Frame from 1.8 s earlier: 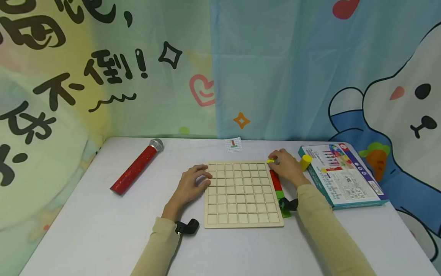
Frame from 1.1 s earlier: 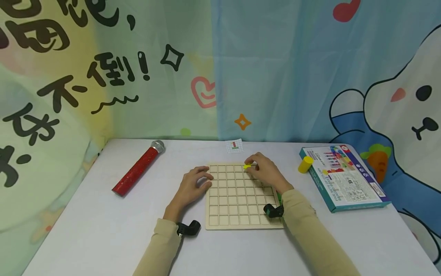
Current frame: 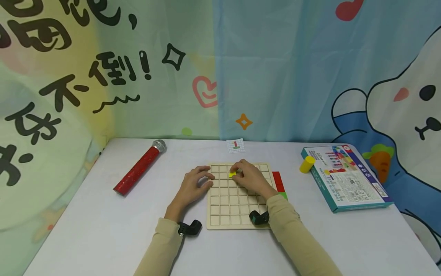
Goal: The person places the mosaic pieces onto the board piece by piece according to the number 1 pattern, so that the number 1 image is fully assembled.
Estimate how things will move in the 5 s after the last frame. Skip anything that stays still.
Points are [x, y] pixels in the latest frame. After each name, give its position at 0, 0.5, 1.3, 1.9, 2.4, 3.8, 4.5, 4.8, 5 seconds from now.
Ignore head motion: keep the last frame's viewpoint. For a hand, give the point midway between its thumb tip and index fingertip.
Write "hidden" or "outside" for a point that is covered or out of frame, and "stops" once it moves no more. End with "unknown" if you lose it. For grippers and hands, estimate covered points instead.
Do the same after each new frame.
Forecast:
red square mosaic piece: [276, 174] [276, 174] [276, 174] [276, 174] [276, 174] [275, 170] [264, 171] [261, 171] [258, 172]
right hand: [236, 173] [236, 174] [247, 170] [274, 167] [281, 170] [281, 166] [270, 168] [267, 168] [264, 169]

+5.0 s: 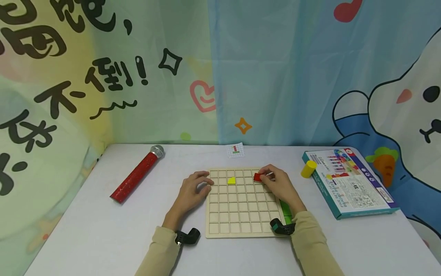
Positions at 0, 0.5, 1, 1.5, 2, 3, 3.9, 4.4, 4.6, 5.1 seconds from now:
red square mosaic piece: [258, 177] [250, 179] [244, 180] [241, 180] stops
right hand: [264, 174] [256, 175] [250, 176] [247, 176] [246, 176] [247, 177] [268, 174] [283, 180] [283, 183] [283, 185]

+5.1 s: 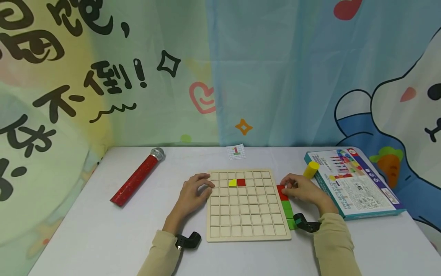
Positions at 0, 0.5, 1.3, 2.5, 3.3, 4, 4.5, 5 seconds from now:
red square mosaic piece: [281, 189] [283, 184] [270, 181] [249, 186] [242, 190] stops
right hand: [285, 186] [287, 183] [276, 177] [255, 182] [248, 186] [247, 188] [248, 187] [258, 181]

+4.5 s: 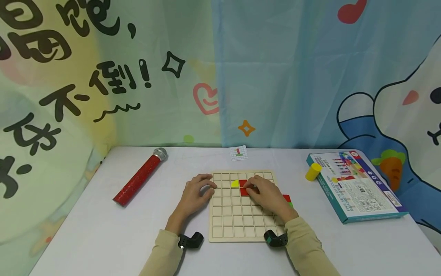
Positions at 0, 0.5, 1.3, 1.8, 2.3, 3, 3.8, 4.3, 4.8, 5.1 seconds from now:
red square mosaic piece: [287, 198] [287, 198] [287, 198] [287, 198] [285, 193] [285, 190] [280, 188] [273, 185] [264, 185] [259, 187]
right hand: [250, 188] [260, 182] [283, 179] [288, 188] [288, 189] [288, 190] [282, 187] [275, 185] [266, 186] [261, 188]

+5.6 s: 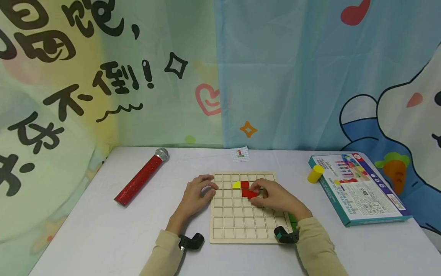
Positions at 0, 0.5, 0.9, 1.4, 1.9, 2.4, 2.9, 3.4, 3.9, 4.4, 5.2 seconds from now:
green square mosaic piece: [290, 208] [290, 208] [290, 208] [290, 208] [290, 208] [290, 208] [290, 208] [290, 208] [291, 208] [293, 204] [282, 205]
right hand: [255, 195] [251, 200] [251, 200] [251, 200] [250, 200] [258, 193] [280, 192] [291, 202] [291, 205] [292, 201] [283, 204]

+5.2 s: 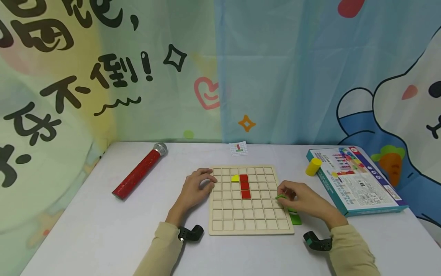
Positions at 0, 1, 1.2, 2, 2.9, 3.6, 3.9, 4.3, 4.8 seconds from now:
green square mosaic piece: [281, 198] [261, 200] [256, 201] [239, 202] stops
right hand: [282, 197] [266, 196] [261, 196] [246, 197] [244, 199] [243, 199] [248, 196] [262, 192] [282, 192]

